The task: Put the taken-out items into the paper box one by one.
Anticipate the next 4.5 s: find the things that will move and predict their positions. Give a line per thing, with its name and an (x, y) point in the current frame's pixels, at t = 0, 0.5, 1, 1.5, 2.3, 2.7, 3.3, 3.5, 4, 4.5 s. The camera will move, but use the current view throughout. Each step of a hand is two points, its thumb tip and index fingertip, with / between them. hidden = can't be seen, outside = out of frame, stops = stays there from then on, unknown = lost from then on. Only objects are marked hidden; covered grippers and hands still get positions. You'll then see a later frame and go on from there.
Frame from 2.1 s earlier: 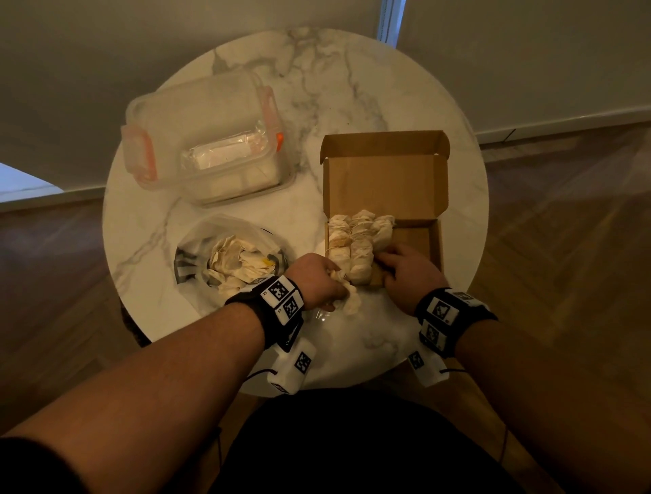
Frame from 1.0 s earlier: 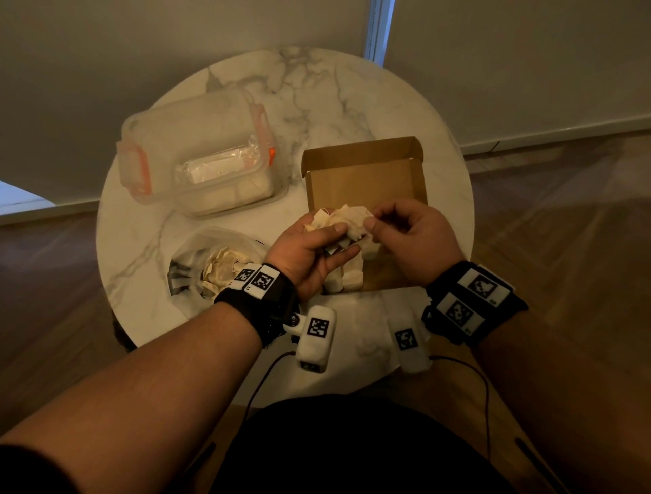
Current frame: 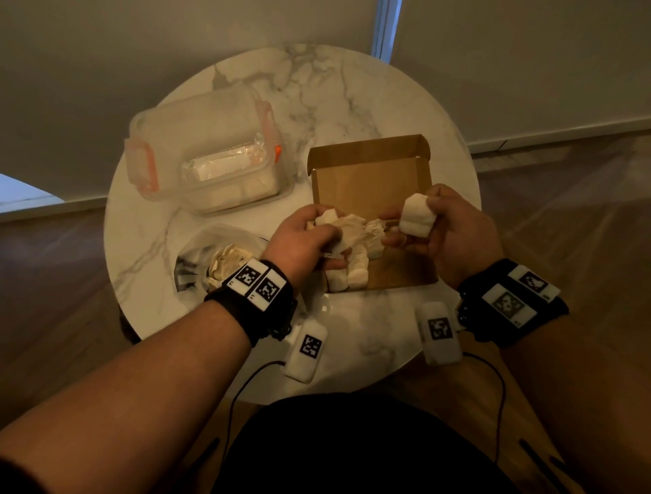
small bunch of tea bags: (341, 230) (355, 228) (332, 226) (349, 233) (340, 294) (342, 292) (343, 288) (347, 264) (337, 228) (328, 234)
white tea bag with dark tag: (417, 216) (388, 238) (344, 214) (371, 243) (376, 246) stops
tea bag with yellow tag: hidden hidden hidden hidden hidden hidden hidden hidden (411, 217) (431, 220)
left hand: (337, 233)/(341, 217) (378, 234)/(375, 225) (335, 213)/(337, 211) (369, 237)/(363, 234) (353, 306)/(349, 289) (353, 307)/(350, 290) (352, 302)/(348, 285) (346, 273)/(348, 255) (341, 219)/(340, 216) (331, 231)/(337, 220)
right hand: (428, 198)/(425, 211) (394, 219)/(391, 233) (412, 240)/(399, 222) (381, 250)/(381, 244) (374, 258)/(383, 254) (378, 255)/(399, 253) (386, 269)/(371, 261) (380, 244)/(379, 250) (409, 204)/(413, 203) (417, 201)/(424, 213)

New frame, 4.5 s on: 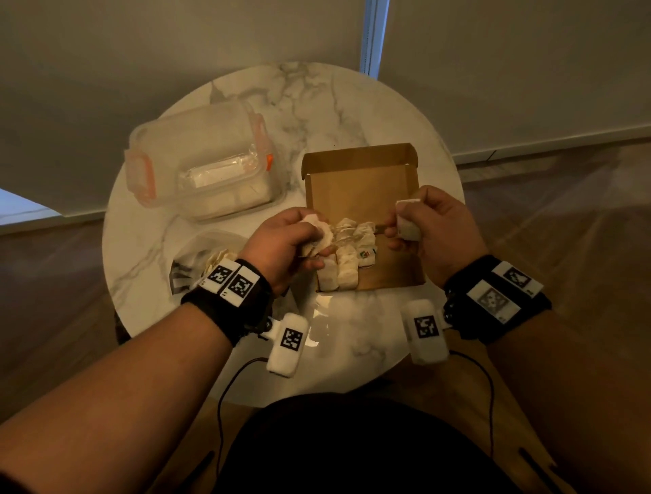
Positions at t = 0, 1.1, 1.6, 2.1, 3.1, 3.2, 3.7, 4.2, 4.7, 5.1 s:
small bunch of tea bags: (316, 235) (334, 289) (333, 289) (334, 238) (287, 246) (301, 236) (322, 201) (319, 258) (303, 270) (312, 276)
tea bag with yellow tag: (409, 219) (368, 255) stops
white tea bag with lettered tag: hidden hidden hidden (343, 233) (414, 219) (406, 219) (395, 222) (375, 261) (367, 263) (367, 262)
left hand: (319, 233)/(325, 222) (340, 299)/(341, 290) (341, 301)/(342, 290) (334, 244)/(338, 226) (285, 237)/(293, 224) (300, 237)/(310, 226) (321, 187)/(326, 193) (330, 256)/(327, 256) (318, 269)/(312, 270) (322, 279)/(322, 277)
right hand: (398, 203)/(404, 213) (378, 262)/(381, 263) (365, 274)/(353, 265) (361, 225)/(357, 228) (419, 197)/(411, 200) (407, 197)/(397, 201) (388, 212)/(383, 200) (371, 255)/(374, 261) (370, 256)/(382, 250) (367, 279)/(361, 278)

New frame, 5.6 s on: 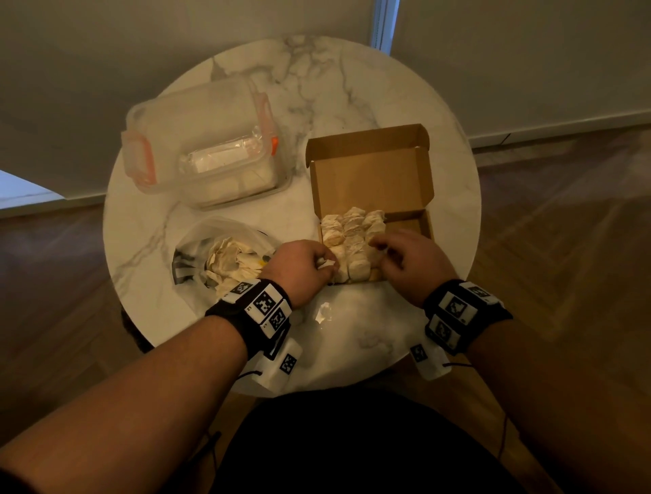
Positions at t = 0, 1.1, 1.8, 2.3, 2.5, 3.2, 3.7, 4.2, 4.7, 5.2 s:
small bunch of tea bags: (325, 263) (336, 202) hidden hidden hidden hidden hidden hidden hidden hidden
white tea bag: hidden (371, 201) (383, 256) (379, 260) (379, 257) (379, 257) (379, 257) hidden hidden hidden
white tea bag: hidden hidden (343, 276) (340, 283) (341, 281) (341, 269) (369, 219) (386, 256) (379, 262) (375, 264)
left hand: (332, 265)/(338, 264) (368, 204)/(352, 210) (335, 281)/(343, 271) (340, 286)/(341, 277) (341, 284)/(340, 275) (345, 269)/(342, 266) (364, 227)/(362, 216) (346, 273)/(350, 274) (338, 279)/(350, 280) (342, 277)/(350, 275)
right hand: (381, 254)/(370, 241) (372, 215)/(370, 193) (384, 257)/(386, 254) (384, 261)/(398, 248) (380, 271)/(385, 279) (377, 266)/(372, 259) (381, 217)/(382, 210) (395, 247)/(399, 253) (381, 259)/(385, 244) (374, 278)/(378, 286)

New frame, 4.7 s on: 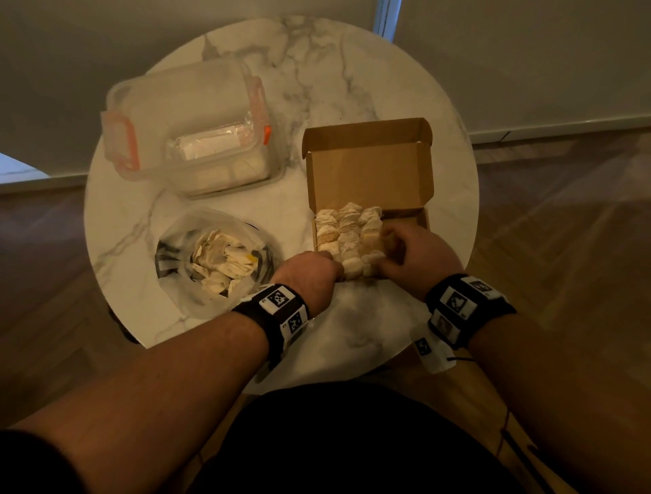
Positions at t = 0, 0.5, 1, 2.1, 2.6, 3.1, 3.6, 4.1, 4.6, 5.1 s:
clear plastic bag of tea bags: (217, 261) (217, 261) (217, 261) (185, 266) (181, 257) (190, 253) (198, 250) stops
large bunch of tea bags: hidden hidden hidden hidden hidden hidden (209, 246) (139, 156) (247, 153) (330, 189)
left hand: (329, 277)/(341, 278) (334, 275)/(342, 272) (334, 280)/(342, 277) (183, 260)/(177, 241) (180, 259)/(175, 233) (179, 254)/(173, 231) (160, 231)/(160, 198) (133, 149)/(200, 175) (187, 152)/(266, 161) (343, 190)/(354, 167)
right hand: (374, 259)/(380, 242) (366, 278)/(369, 285) (367, 279)/(368, 281) (231, 264)/(241, 260) (216, 263)/(234, 235) (226, 259)/(235, 243) (214, 252)/(211, 226) (132, 165)/(150, 122) (251, 145)/(257, 109) (369, 175)/(376, 154)

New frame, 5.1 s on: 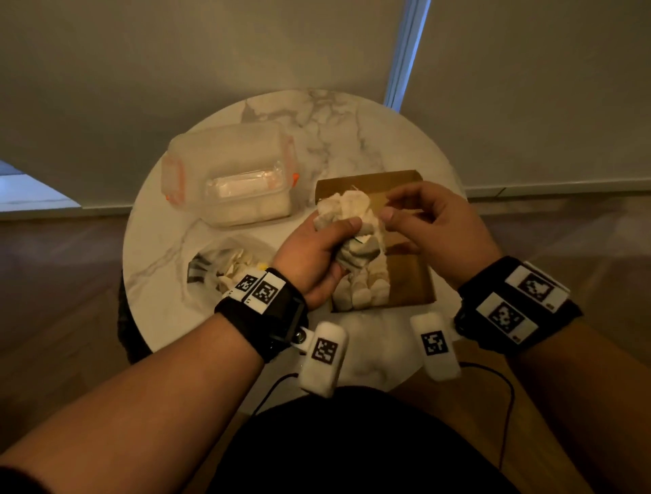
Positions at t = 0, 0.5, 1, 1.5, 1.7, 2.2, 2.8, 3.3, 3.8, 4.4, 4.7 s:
large bunch of tea bags: (349, 224) (362, 196) (350, 201) (309, 203) (297, 213) (334, 247) (386, 267) (353, 311) (350, 311) (347, 309) (346, 271)
white tea bag with string: hidden hidden hidden (403, 245) (432, 239) (454, 234) (412, 255) (395, 251) stops
left hand: (360, 225)/(368, 208) (373, 194)/(380, 181) (358, 196)/(364, 189) (317, 197)/(314, 184) (304, 209)/(305, 208) (344, 249)/(342, 226) (394, 285)/(400, 250) (347, 328)/(360, 311) (345, 325)/(355, 306) (339, 323)/(349, 308) (358, 279)/(355, 261)
right hand: (381, 214)/(386, 199) (371, 252)/(372, 227) (371, 249)/(367, 239) (411, 245)/(409, 237) (436, 233)/(432, 228) (457, 234)/(456, 197) (411, 257)/(407, 248) (399, 245)/(400, 245) (403, 274)/(399, 276) (393, 276)/(382, 261) (396, 257)/(389, 254)

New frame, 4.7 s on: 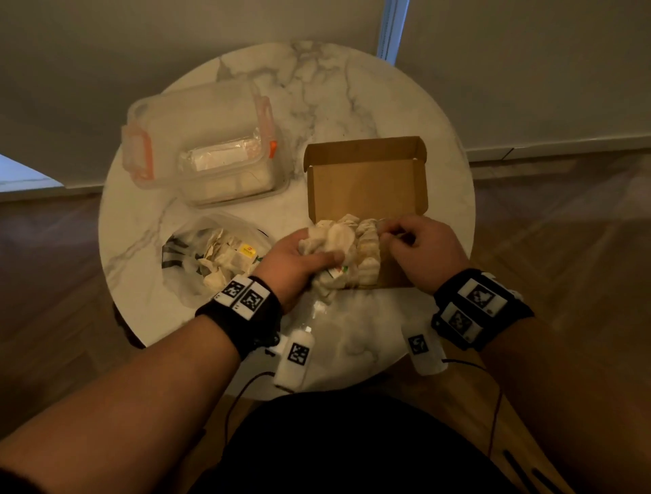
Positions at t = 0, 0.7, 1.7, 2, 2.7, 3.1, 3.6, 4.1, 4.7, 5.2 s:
large bunch of tea bags: (331, 252) (343, 264) (360, 199) (345, 209) (350, 242) (362, 246) (332, 288) (334, 287) (335, 288) (333, 275)
white tea bag with green tag: hidden (398, 222) (393, 194) (379, 209) (386, 236) (388, 240) (389, 237) (388, 234) (386, 232) hidden
left hand: (343, 259)/(340, 239) (361, 280)/(353, 254) (393, 205)/(378, 187) (362, 205)/(357, 190) (373, 234)/(365, 219) (389, 252)/(375, 238) (337, 309)/(332, 287) (341, 305)/(332, 284) (340, 308)/(333, 289) (358, 267)/(348, 262)
right hand: (386, 233)/(378, 230) (401, 222)/(402, 217) (396, 194)/(383, 201) (391, 242)/(387, 231) (411, 239)/(409, 221) (387, 251)/(389, 243) (387, 234)/(395, 232) (394, 238)/(403, 235) (385, 257)/(373, 237) (397, 241)/(380, 228)

